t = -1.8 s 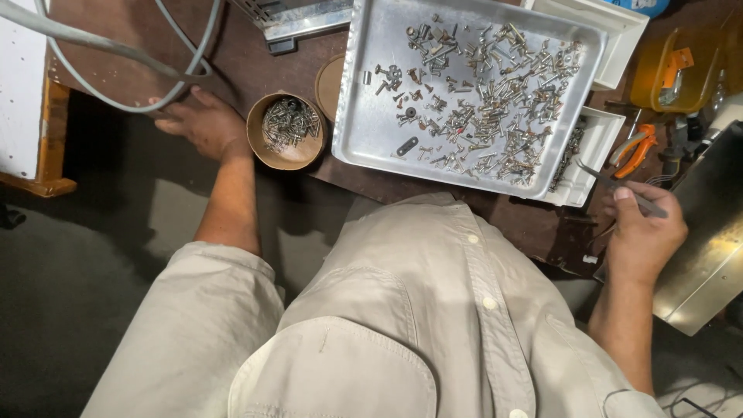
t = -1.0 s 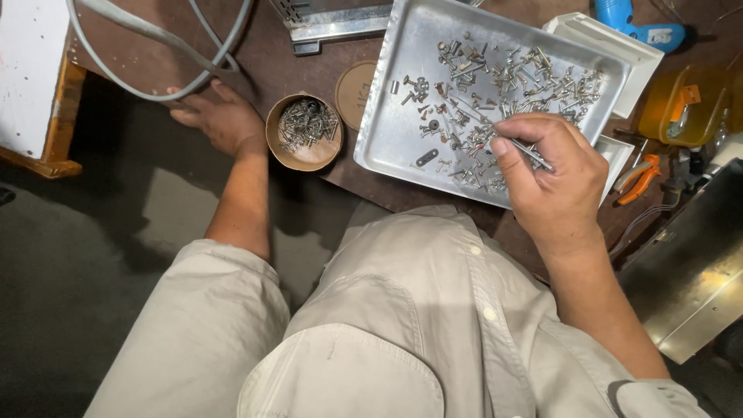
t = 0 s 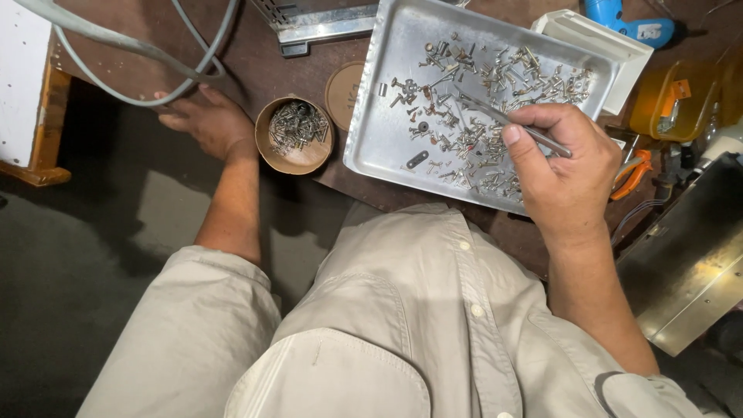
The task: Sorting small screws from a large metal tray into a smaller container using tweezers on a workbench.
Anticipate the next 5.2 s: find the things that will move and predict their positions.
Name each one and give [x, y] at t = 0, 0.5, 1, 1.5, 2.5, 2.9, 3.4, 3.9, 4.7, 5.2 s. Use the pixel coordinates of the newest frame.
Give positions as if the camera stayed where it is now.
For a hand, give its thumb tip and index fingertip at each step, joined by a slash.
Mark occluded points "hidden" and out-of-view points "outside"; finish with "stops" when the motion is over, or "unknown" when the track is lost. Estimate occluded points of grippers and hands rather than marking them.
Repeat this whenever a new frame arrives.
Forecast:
curved metal tweezers: [515, 123] [518, 124] [508, 110] [488, 111] [496, 103] [480, 84] [483, 85] [656, 207] [672, 216] [533, 134]
right hand: [512, 125]/[515, 117] [514, 123]/[521, 114] [510, 111]/[513, 102] [488, 113]/[491, 100] [492, 104]/[495, 93] [487, 89]/[486, 76] [493, 92]/[490, 81] [663, 210]/[667, 208] [682, 219]/[694, 218] [514, 126]/[516, 116]

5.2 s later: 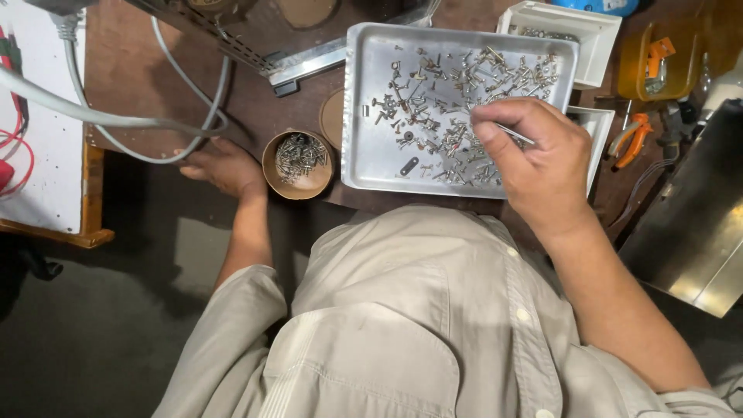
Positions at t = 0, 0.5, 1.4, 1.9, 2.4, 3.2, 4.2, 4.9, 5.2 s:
curved metal tweezers: [499, 128] [455, 80] [508, 83] [555, 132] [557, 144] [561, 146] [569, 162] [627, 135] [615, 116]
left hand: [212, 139]/[177, 151] [215, 137]/[177, 148] [218, 154]/[188, 156] [351, 100]/[352, 100] [379, 109]/[372, 69] [376, 103]/[371, 90] [540, 21]/[511, 18] [233, 146]/[246, 154] [218, 160]/[236, 167]
right hand: [481, 123]/[481, 114] [450, 81]/[449, 73] [517, 89]/[521, 79] [562, 135]/[564, 127] [568, 146]/[569, 141] [568, 147]/[570, 141] [579, 170]/[573, 161] [625, 139]/[637, 135] [618, 115]/[625, 111]

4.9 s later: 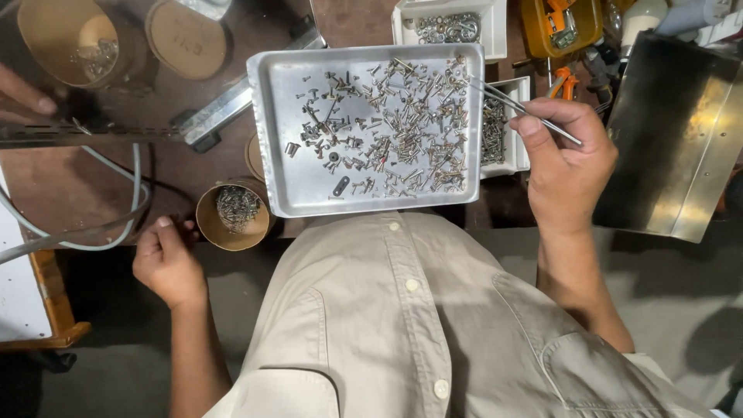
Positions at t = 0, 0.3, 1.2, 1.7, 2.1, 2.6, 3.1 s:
curved metal tweezers: [524, 111] [505, 97] [504, 98] [503, 85] [523, 96] [490, 88] [543, 118]
left hand: [166, 218]/[184, 220] [167, 228]/[188, 229] [162, 220]/[193, 237] stops
right hand: [522, 116]/[533, 109] [505, 97]/[514, 90] [506, 95]/[510, 88] [503, 80]/[509, 75] [522, 88]/[529, 84] [490, 88]/[492, 83] [544, 113]/[548, 111]

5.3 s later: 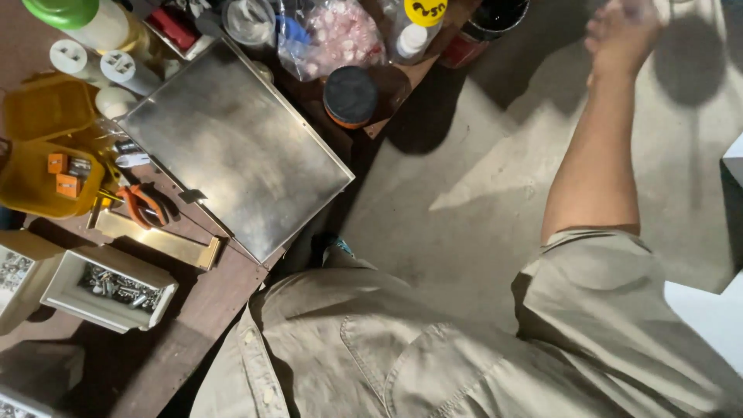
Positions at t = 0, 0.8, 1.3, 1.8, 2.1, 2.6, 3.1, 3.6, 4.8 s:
curved metal tweezers: hidden hidden [31, 368] outside outside outside outside outside outside

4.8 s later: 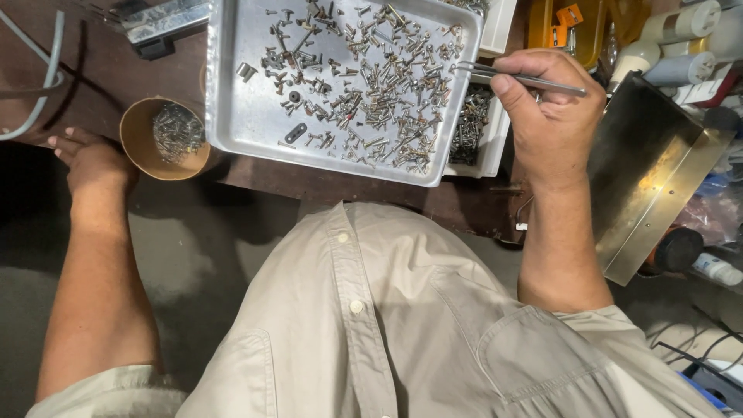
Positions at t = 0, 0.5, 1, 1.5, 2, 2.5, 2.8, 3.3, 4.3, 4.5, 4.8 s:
curved metal tweezers: [520, 79] [561, 63] [549, 19] [511, 107] [502, 111] [510, 109] [506, 106] [512, 109] [502, 104] [502, 110] [495, 112]
right hand: [494, 70]/[501, 65] [532, 50]/[544, 45] [536, 15]/[538, 11] [490, 103]/[496, 97] [482, 104]/[488, 100] [490, 97]/[496, 91] [483, 95]/[488, 90] [488, 98]/[495, 93] [482, 97]/[492, 91] [482, 101]/[492, 96] [472, 103]/[481, 101]

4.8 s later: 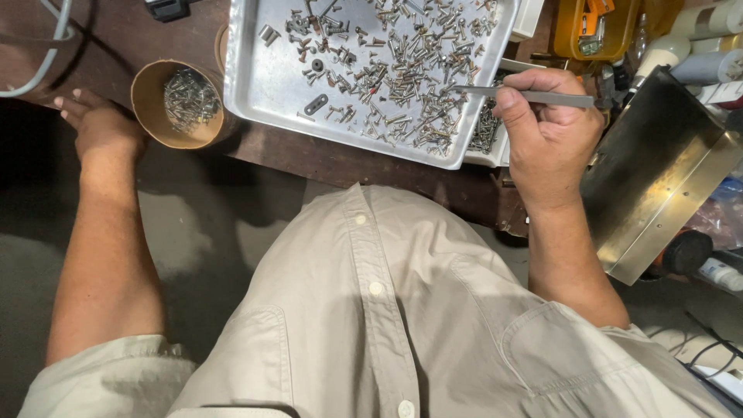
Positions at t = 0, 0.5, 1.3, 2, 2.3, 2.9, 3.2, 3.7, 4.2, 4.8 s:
curved metal tweezers: [525, 95] [541, 75] [625, 32] [622, 17] [569, 84] [540, 80] [557, 78] [553, 88] [547, 98] [536, 106]
right hand: [501, 85]/[511, 84] [529, 64]/[538, 62] [625, 18]/[629, 22] [623, 8]/[627, 8] [554, 72]/[566, 66] [520, 75]/[530, 67] [536, 69]/[547, 63] [532, 79]/[541, 72] [526, 88]/[532, 83] [515, 97]/[521, 93]

